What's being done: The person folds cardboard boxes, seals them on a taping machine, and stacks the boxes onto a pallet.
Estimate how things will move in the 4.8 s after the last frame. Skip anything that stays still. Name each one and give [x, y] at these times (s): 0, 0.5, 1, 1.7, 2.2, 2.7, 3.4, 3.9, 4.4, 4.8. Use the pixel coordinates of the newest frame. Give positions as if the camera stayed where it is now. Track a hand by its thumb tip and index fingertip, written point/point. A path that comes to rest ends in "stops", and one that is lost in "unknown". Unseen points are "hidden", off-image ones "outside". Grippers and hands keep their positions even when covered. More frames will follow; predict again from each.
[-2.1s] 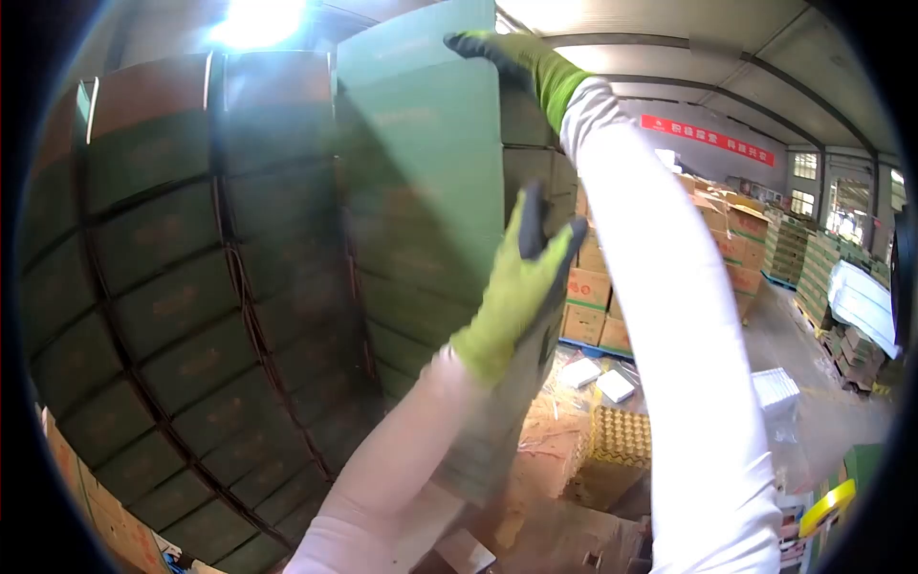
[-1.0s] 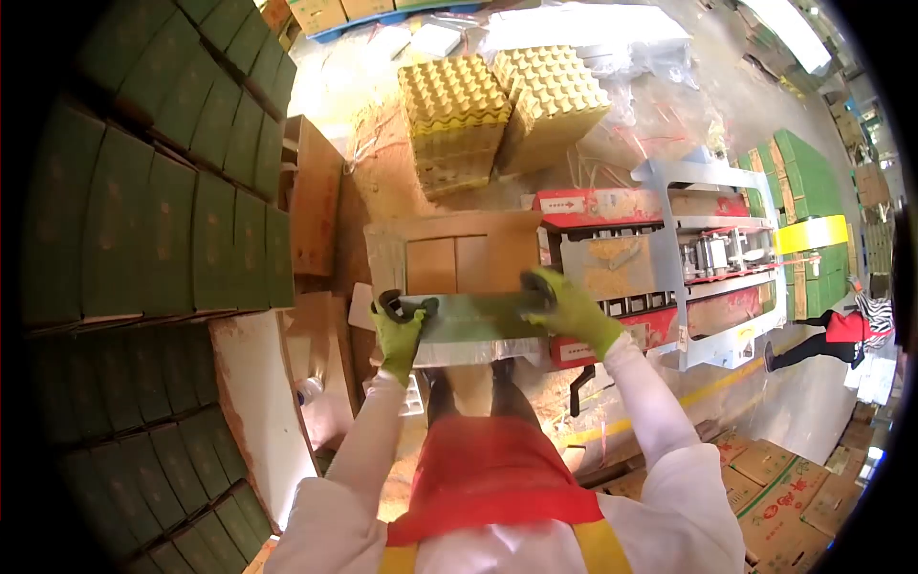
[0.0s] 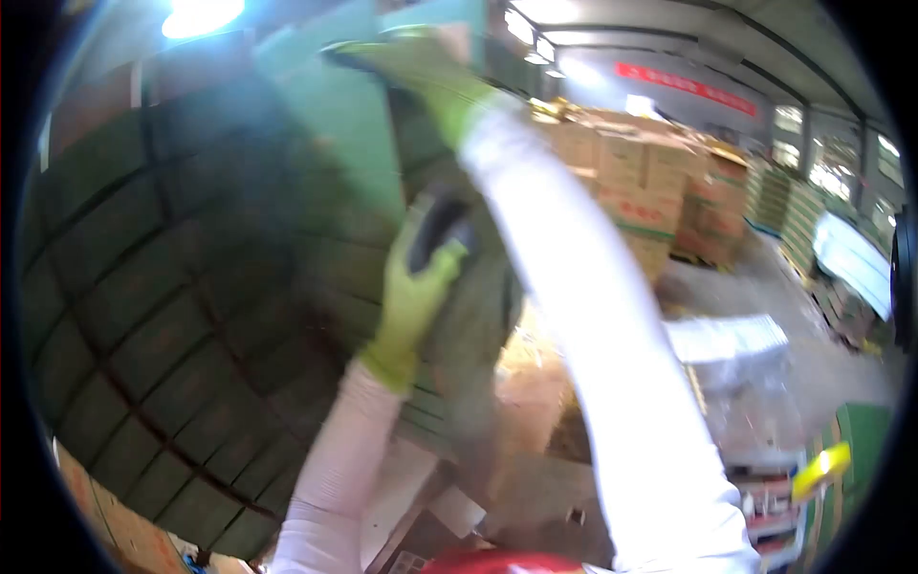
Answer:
green cardboard box: [373, 93] [630, 232] [595, 501] [634, 501] [697, 540] hidden hidden hidden hidden hidden
green cardboard box: [359, 194] [359, 194] [359, 194] [359, 194] [359, 194] [359, 194] [359, 194] [359, 194] [484, 172] [615, 389]
left hand: [462, 248]/[447, 206] [473, 277]/[476, 257] [536, 507]/[541, 497] [582, 521]/[583, 507] [555, 542]/[552, 540] [550, 553]/[550, 552] [524, 551]/[520, 548] [515, 504]/[521, 481] [451, 287]/[447, 263] [537, 381]/[537, 356]
right hand: [357, 70]/[400, 57] [695, 243]/[706, 239] [607, 535]/[618, 516] [604, 530]/[619, 513] outside outside [673, 569]/[687, 561] [561, 496]/[560, 467] [486, 171]/[518, 154] [639, 412]/[662, 391]

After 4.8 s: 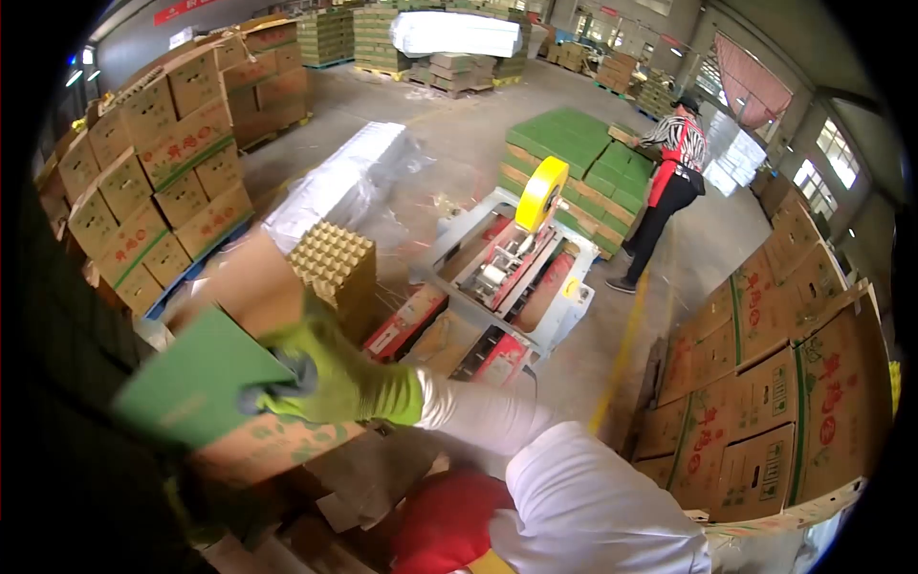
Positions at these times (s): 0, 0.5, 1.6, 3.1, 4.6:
green cardboard box: [244, 366] [357, 416] hidden hidden hidden
left hand: [200, 436]/[176, 415] [351, 461]/[331, 453] [138, 517]/[119, 512] [367, 455]/[344, 448] [282, 498]/[268, 481]
right hand: [265, 395]/[258, 348] [395, 396]/[387, 361] unknown

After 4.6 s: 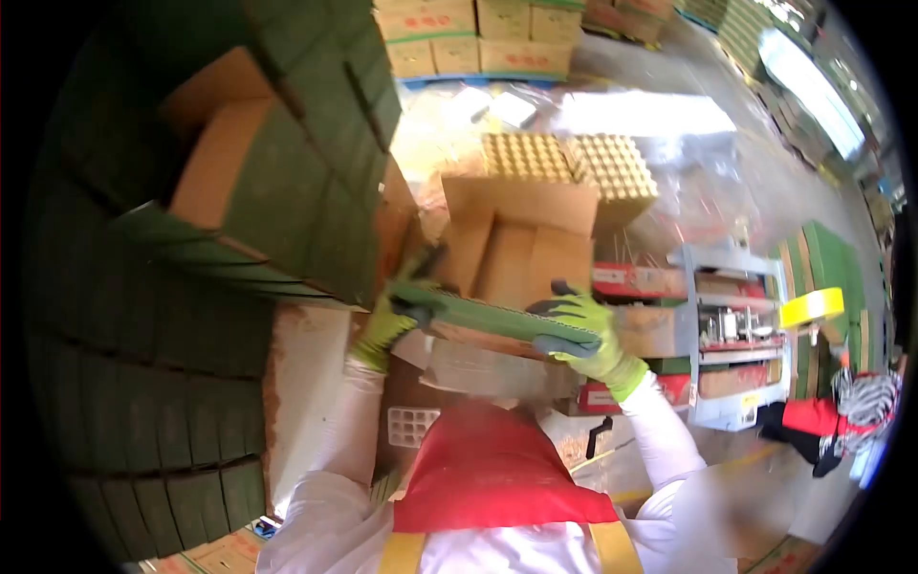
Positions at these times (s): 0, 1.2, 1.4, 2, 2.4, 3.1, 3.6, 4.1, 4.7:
green cardboard box: [229, 165] [269, 158] [463, 226] [575, 314] [592, 333] hidden hidden hidden hidden
green cardboard box: [298, 208] [298, 208] [298, 208] [298, 208] [239, 197] [527, 318] [587, 326] hidden hidden
green cardboard box: [333, 230] [333, 230] [333, 230] [333, 230] [333, 230] [333, 230] [333, 230] [357, 212] [550, 305]
left hand: [400, 302]/[403, 279] [316, 280]/[300, 249] [386, 304]/[381, 267] [544, 350]/[522, 323] [381, 294]/[366, 268] [479, 343]/[455, 318] [522, 345]/[508, 322] [344, 297]/[320, 271] [483, 334]/[470, 312]
right hand: [554, 355]/[549, 324] [261, 229]/[275, 188] [514, 327]/[509, 304] [556, 342]/[572, 318] [243, 290]/[241, 226] [581, 307]/[592, 275] [467, 312]/[492, 264] [385, 281]/[387, 256] [540, 274]/[558, 249]

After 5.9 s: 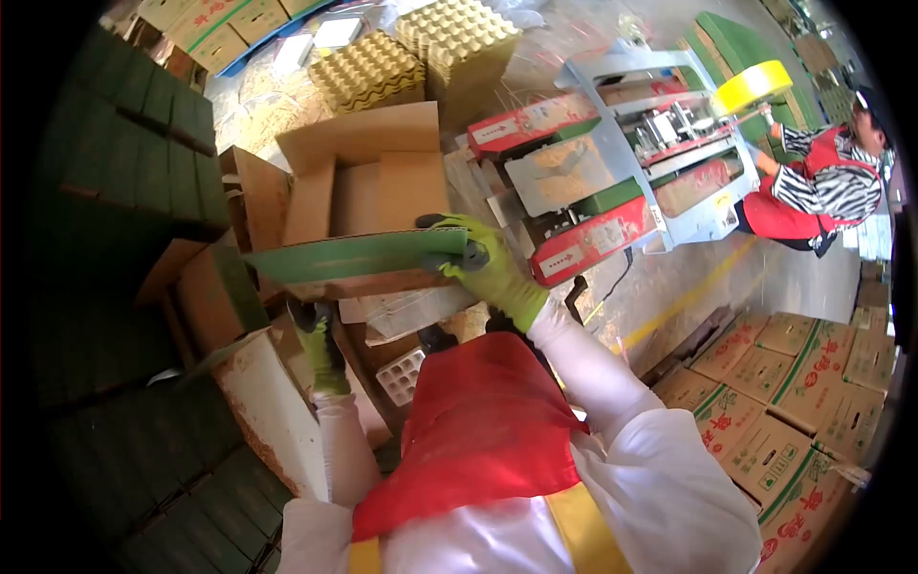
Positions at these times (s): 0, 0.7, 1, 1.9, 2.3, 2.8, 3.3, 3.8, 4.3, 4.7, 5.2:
green cardboard box: [361, 215] [478, 191] [482, 197] hidden hidden hidden hidden hidden hidden hidden hidden
green cardboard box: [212, 298] [212, 298] [212, 298] [436, 208] [454, 208] [515, 182] hidden hidden hidden hidden hidden
stack of green cardboard boxes: hidden hidden hidden hidden hidden hidden hidden [120, 477] [127, 464] [129, 435] [144, 416]
left hand: [324, 307]/[302, 282] [453, 238]/[432, 222] [378, 307]/[371, 292] [415, 267]/[381, 245] [439, 253]/[414, 235] [340, 274]/[329, 261] [236, 443]/[228, 455] [232, 430]/[220, 449] [244, 430]/[239, 442] [240, 435]/[232, 448] [252, 423]/[240, 437]
right hand: [433, 266]/[425, 242] [467, 230]/[476, 197] [297, 314]/[279, 253] [483, 171]/[508, 117] [467, 242]/[466, 211] [393, 221]/[383, 198] [243, 349]/[227, 341] [191, 380]/[180, 363] [199, 361]/[189, 350] [183, 366]/[179, 360] [188, 362]/[181, 352]

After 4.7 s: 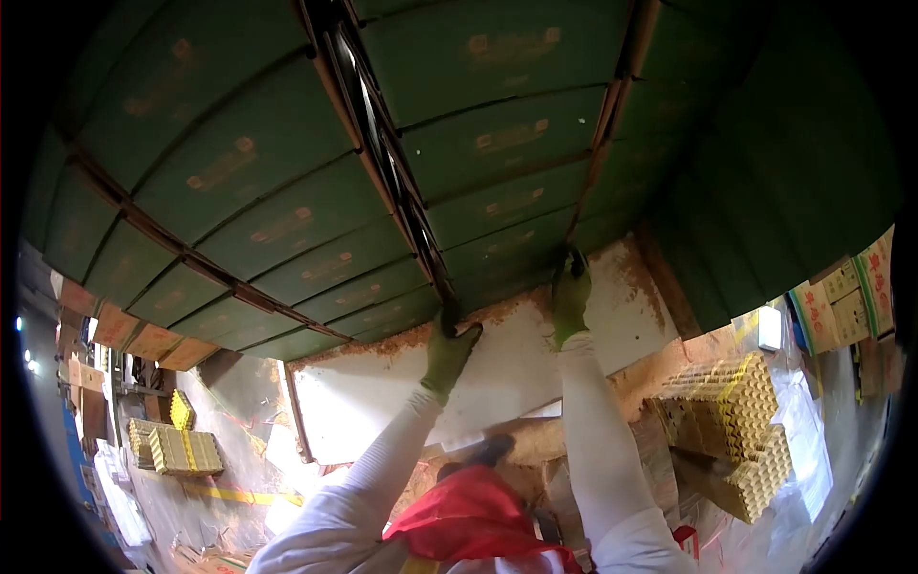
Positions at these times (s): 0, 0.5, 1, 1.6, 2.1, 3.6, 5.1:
stack of green cardboard boxes: [509, 151] [528, 190] [604, 249] [619, 119] stops
left hand: [478, 328]/[452, 296] [501, 365]/[473, 326] [540, 465]/[514, 417] unknown
right hand: [564, 257]/[566, 245] [580, 285]/[585, 265] [631, 383]/[636, 361] unknown

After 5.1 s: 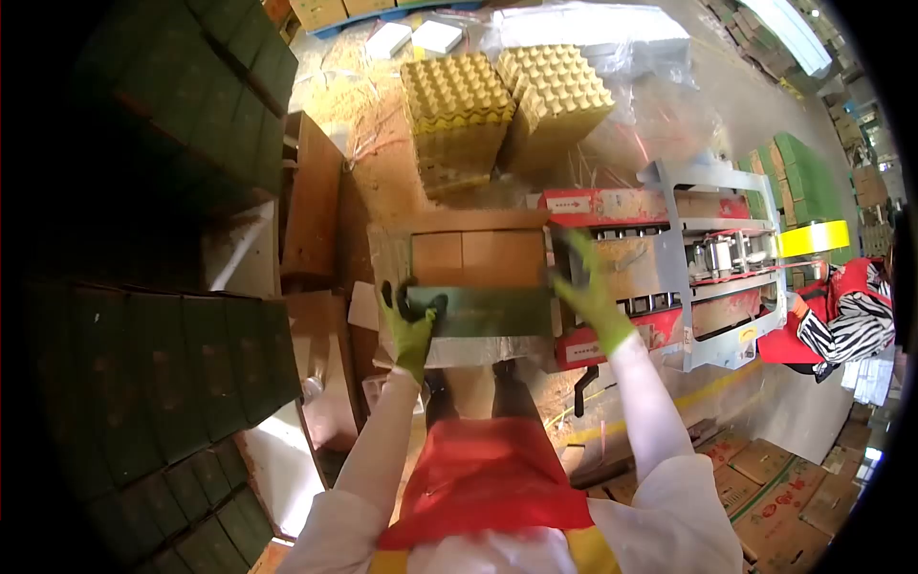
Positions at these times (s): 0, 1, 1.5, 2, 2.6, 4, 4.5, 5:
green cardboard box: [480, 276] [530, 290] hidden hidden hidden hidden hidden hidden
green cardboard box: hidden hidden hidden [378, 240] [520, 281] hidden hidden hidden
green cardboard box: hidden hidden hidden hidden hidden [496, 272] [548, 279] outside
left hand: [433, 312]/[406, 279] [489, 312]/[481, 293] unknown
right hand: [542, 280]/[552, 239] [475, 299]/[485, 256] unknown

